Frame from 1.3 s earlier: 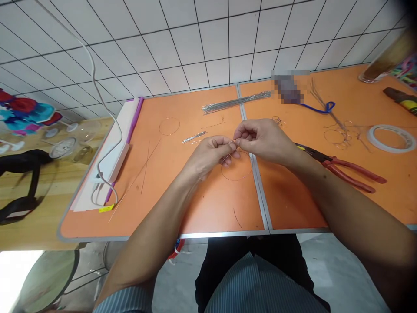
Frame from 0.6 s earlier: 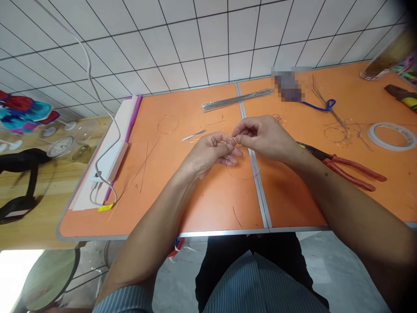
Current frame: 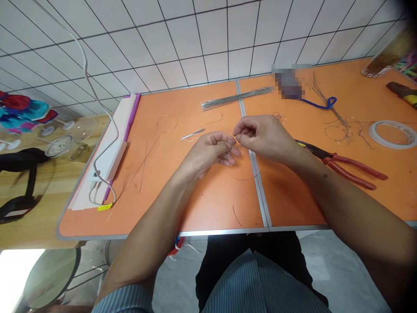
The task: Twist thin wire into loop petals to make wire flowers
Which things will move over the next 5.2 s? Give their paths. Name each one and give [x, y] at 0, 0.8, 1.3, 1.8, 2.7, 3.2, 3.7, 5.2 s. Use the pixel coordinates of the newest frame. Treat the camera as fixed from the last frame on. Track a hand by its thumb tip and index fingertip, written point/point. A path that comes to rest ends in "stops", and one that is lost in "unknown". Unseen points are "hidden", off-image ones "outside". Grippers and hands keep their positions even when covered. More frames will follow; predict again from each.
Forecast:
left hand: [236, 145]/[234, 145] [234, 149]/[235, 146] [235, 149]/[235, 146] [236, 147]/[233, 145] [234, 150]/[232, 150] [238, 148]/[236, 149] [236, 148]/[232, 148] [240, 151]/[235, 154]
right hand: [242, 138]/[237, 140] [242, 138]/[238, 142] [238, 137]/[234, 141] [239, 138]/[236, 141] [240, 138]/[237, 141] [242, 139]/[237, 141] [239, 141]/[231, 137] [240, 147]/[235, 145]

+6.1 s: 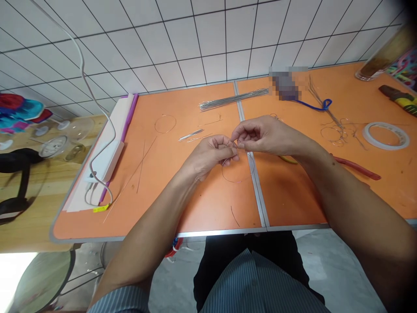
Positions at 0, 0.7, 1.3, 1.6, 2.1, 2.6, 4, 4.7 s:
thin wire with loop petals: [235, 157] [234, 159] [233, 160] [234, 158] [231, 150] [231, 145] [234, 148] [230, 152]
left hand: [238, 154]/[235, 151] [238, 155]/[235, 155] [237, 155]/[236, 157] [236, 150]/[233, 152] [234, 139]/[228, 144] [228, 130]/[222, 137] [232, 130]/[222, 141] [228, 132]/[219, 141]
right hand: [239, 148]/[233, 145] [241, 148]/[232, 147] [241, 148]/[230, 149] [233, 141]/[229, 141] [237, 142]/[230, 135] [228, 135]/[232, 130] [229, 142]/[230, 134] [226, 142]/[229, 139]

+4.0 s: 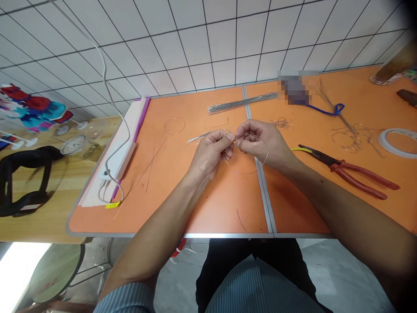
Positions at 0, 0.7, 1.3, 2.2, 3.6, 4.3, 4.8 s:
thin wire with loop petals: [242, 151] [238, 155] [233, 160] [237, 150] [235, 154] stops
left hand: [241, 134]/[230, 144] [236, 136]/[228, 145] [236, 143]/[228, 148] [240, 131]/[228, 143] [235, 137]/[225, 148] [234, 140]/[222, 148] [234, 138]/[227, 145]
right hand: [237, 146]/[239, 138] [234, 145]/[237, 143] [243, 144]/[237, 152] [234, 140]/[240, 142] [233, 142]/[235, 143] [235, 144]/[235, 148] [238, 140]/[238, 142]

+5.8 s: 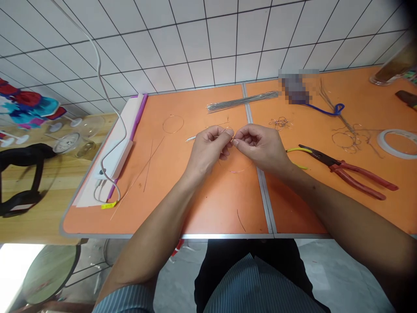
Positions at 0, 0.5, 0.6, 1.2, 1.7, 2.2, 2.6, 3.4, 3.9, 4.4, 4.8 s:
thin wire with loop petals: [237, 151] [236, 155] [237, 155] [236, 157] [236, 158] [236, 154] [235, 151] [234, 153] [232, 155] [228, 148] [226, 148]
left hand: [235, 130]/[229, 143] [235, 134]/[228, 147] [234, 136]/[227, 148] [232, 138]/[226, 150] [232, 141]/[225, 151] [235, 133]/[227, 144] [239, 133]/[228, 145] [234, 140]/[229, 150] [238, 140]/[231, 145] [235, 141]/[228, 143] [237, 138]/[231, 141]
right hand: [235, 142]/[236, 144] [234, 144]/[235, 145] [233, 145]/[236, 145] [236, 144]/[236, 148] [238, 144]/[237, 155] [238, 143]/[234, 143] [234, 142]/[238, 146] [233, 151]/[239, 151] [233, 147]/[237, 147] [310, 153]/[304, 151] [303, 159]/[300, 151]

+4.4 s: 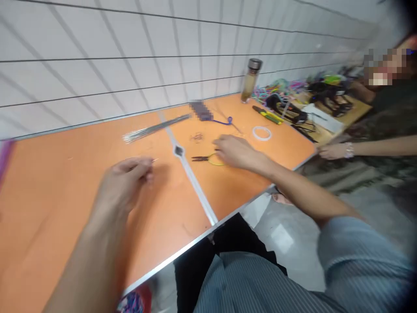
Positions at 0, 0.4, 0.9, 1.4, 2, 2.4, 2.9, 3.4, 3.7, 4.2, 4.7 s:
thin wire with loop petals: [151, 170] [147, 171] [151, 165] [155, 168] [152, 168] [151, 170] [161, 172] [163, 176] stops
small yellow-handled pliers: [208, 159] [208, 159] [207, 158] [176, 143] [162, 163] [171, 161] [175, 162] [181, 158] [179, 163] stops
left hand: [154, 162]/[150, 165] [154, 159]/[152, 163] [147, 154]/[149, 160] [148, 155]/[148, 162] [147, 152]/[147, 159] [148, 153]/[149, 158] [156, 155]/[156, 162] [160, 165]/[160, 165] [161, 166]/[161, 166] [162, 167]/[162, 167] [163, 167]/[163, 169]
right hand: [217, 152]/[215, 152] [218, 157]/[216, 152] [212, 160]/[210, 161] [176, 145]/[183, 148] [168, 161]/[174, 174] [174, 163]/[180, 168] [176, 166]/[183, 168] [181, 162]/[189, 163] [179, 166]/[188, 167] [178, 168]/[190, 169] [177, 170]/[193, 170]

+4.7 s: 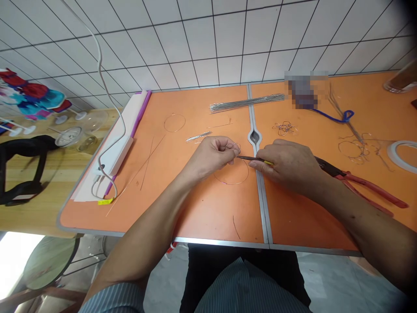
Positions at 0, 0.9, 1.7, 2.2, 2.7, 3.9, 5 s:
thin wire with loop petals: [232, 165] [230, 169] [238, 158] [239, 157] [244, 162] [243, 163] [234, 153]
small yellow-handled pliers: [261, 160] [260, 163] [259, 156] [270, 141] [270, 143] [270, 145] [263, 150]
left hand: [240, 153]/[238, 156] [240, 156]/[237, 159] [240, 139]/[233, 144] [238, 142]/[235, 142] [241, 140]/[241, 143] [243, 143]/[242, 143] [239, 136]/[232, 142]
right hand: [250, 161]/[264, 168] [250, 164]/[267, 171] [252, 156]/[257, 171] [255, 145]/[257, 150] [250, 151]/[259, 154] [256, 150]/[261, 155] [255, 152]/[263, 156]

